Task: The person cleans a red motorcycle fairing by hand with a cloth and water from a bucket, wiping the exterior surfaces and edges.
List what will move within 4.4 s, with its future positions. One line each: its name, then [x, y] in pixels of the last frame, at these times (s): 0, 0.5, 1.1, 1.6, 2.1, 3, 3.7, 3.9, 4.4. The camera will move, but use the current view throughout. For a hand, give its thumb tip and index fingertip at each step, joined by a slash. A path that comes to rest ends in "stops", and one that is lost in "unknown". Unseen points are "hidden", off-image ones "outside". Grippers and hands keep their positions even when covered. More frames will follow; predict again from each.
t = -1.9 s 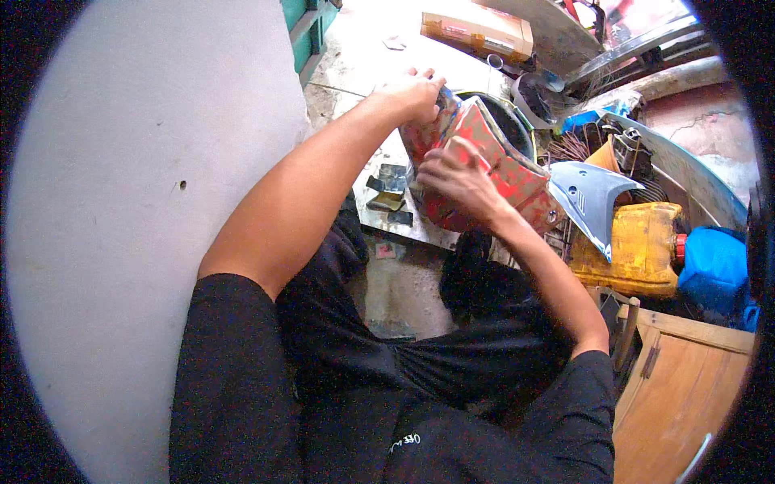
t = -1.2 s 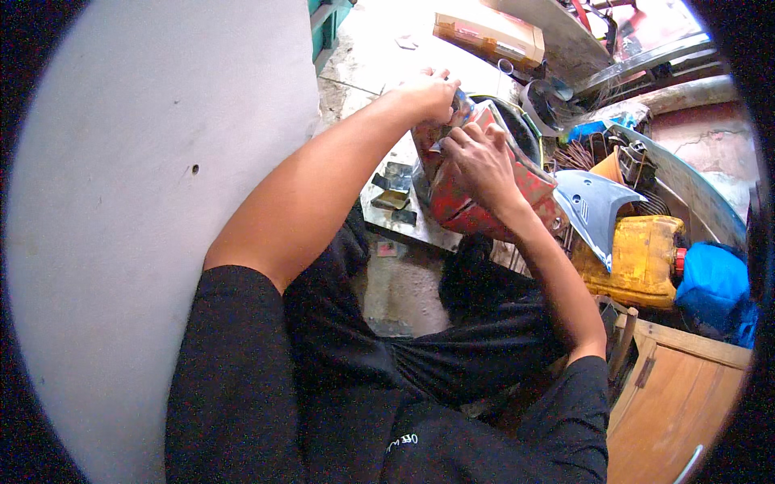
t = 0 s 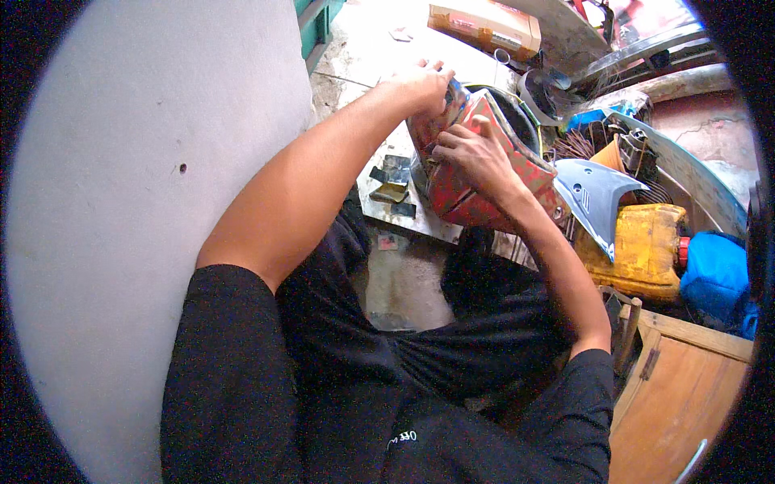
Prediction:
small dark sandpaper piece: [431, 159] [422, 178] [439, 152] hidden hidden hidden hidden hidden hidden
right hand: [452, 161]/[437, 158] [438, 180]/[427, 178] [454, 160]/[446, 156] [449, 166]/[441, 162] [442, 169]/[432, 165] [460, 154]/[453, 150] [427, 175]/[418, 171] [442, 161]/[430, 155] [426, 175]/[417, 172]

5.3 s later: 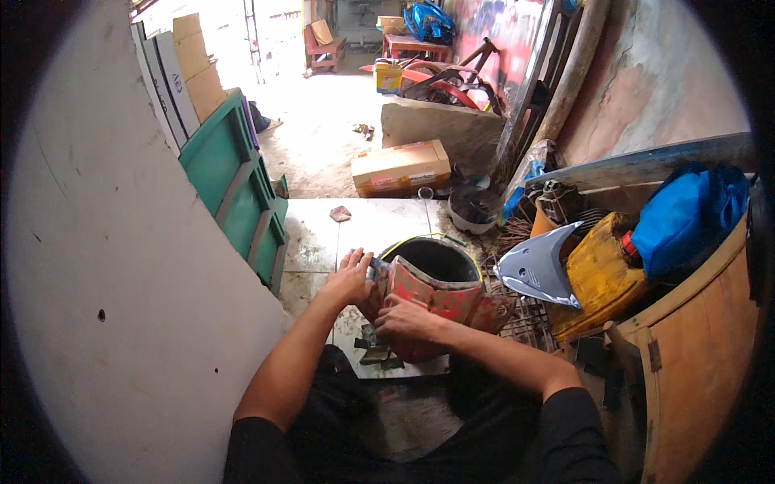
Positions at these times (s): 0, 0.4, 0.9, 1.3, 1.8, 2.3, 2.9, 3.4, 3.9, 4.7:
small dark sandpaper piece: [374, 327] [377, 335] [380, 345] [382, 346] [384, 295] [379, 296] [396, 298] [411, 340] [406, 354] [410, 291]
right hand: [386, 329]/[381, 330] [390, 325]/[383, 325] [389, 347]/[385, 347] [391, 351]/[382, 353] [395, 301]/[387, 302] [394, 301]/[384, 300] [416, 304]/[407, 300] [427, 336]/[418, 337] [414, 342]/[406, 345] [429, 297]/[417, 299]

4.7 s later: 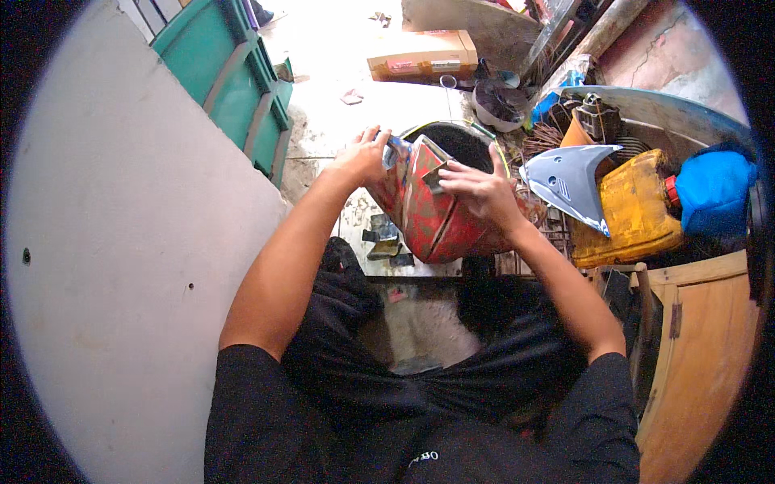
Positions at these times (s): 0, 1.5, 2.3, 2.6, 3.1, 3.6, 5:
small dark sandpaper piece: [435, 179] [411, 157] [407, 170] [406, 189] [402, 183] [405, 175] [411, 152]
right hand: [456, 188]/[442, 189] [433, 170]/[420, 165] [429, 182]/[418, 184] [422, 192]/[413, 195] [423, 189]/[411, 190] [429, 182]/[416, 185] [431, 175]/[419, 177]

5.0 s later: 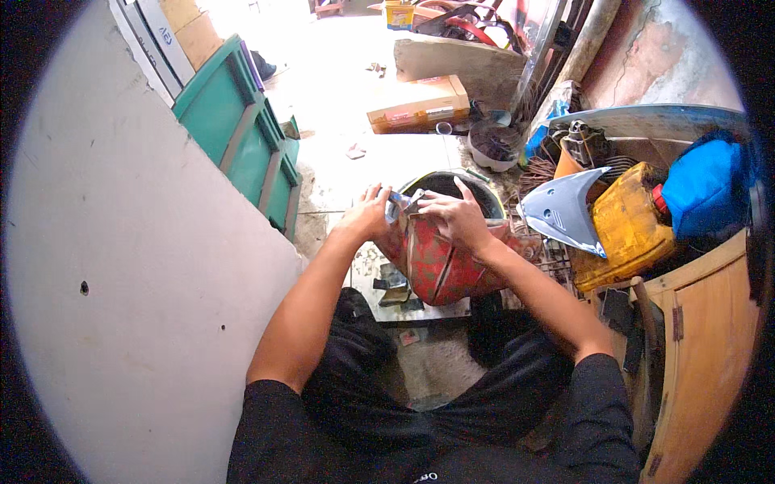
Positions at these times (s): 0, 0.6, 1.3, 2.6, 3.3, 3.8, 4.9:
small dark sandpaper piece: [413, 204] [414, 223] [434, 225] [463, 225] [465, 236] [422, 266] [417, 288]
left hand: [392, 223]/[387, 187] [391, 222]/[387, 185] [383, 222]/[382, 186] [374, 216]/[380, 186] stops
right hand: [432, 224]/[422, 227] [432, 225]/[423, 224] [451, 234]/[440, 231] [479, 233]/[480, 227] [469, 260]/[467, 247] [436, 282]/[427, 266] [432, 295]/[423, 285]

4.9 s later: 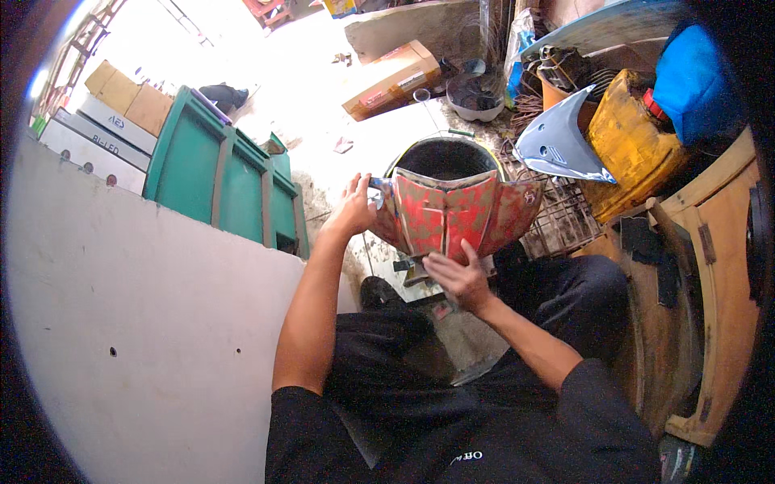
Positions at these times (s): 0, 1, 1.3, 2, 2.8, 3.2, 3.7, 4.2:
small dark sandpaper piece: [424, 264] [427, 222] [425, 222] [424, 226] [431, 241] [431, 226] [429, 241] [439, 244]
right hand: [441, 266]/[429, 259] [436, 253]/[434, 230] [426, 259]/[428, 227] [423, 265]/[431, 228] [421, 278]/[437, 234] [418, 274]/[436, 231] [417, 281]/[435, 238] [415, 287]/[431, 243]

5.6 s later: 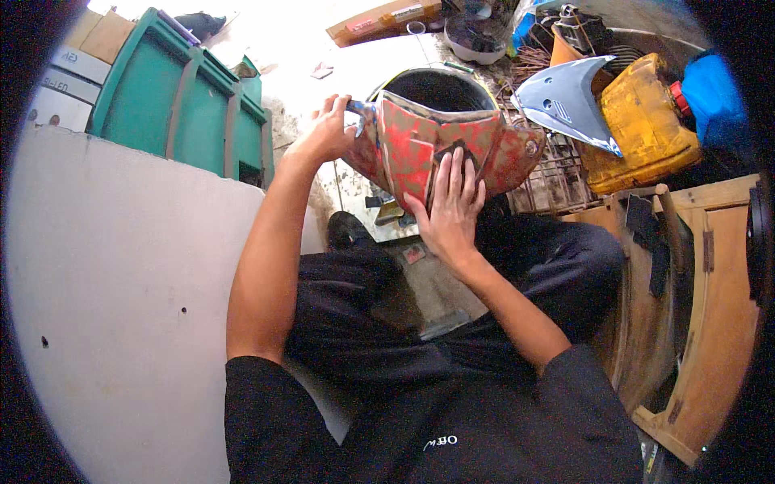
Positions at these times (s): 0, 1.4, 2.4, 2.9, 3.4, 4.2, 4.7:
small dark sandpaper piece: [453, 163] [421, 141] [415, 187] [414, 160] [418, 199] [411, 186] [418, 205]
right hand: [408, 206]/[449, 164] [407, 191]/[412, 146] [405, 225]/[403, 184] [400, 211]/[403, 170] [406, 228]/[404, 193] [403, 221]/[401, 184] [408, 235]/[408, 200]

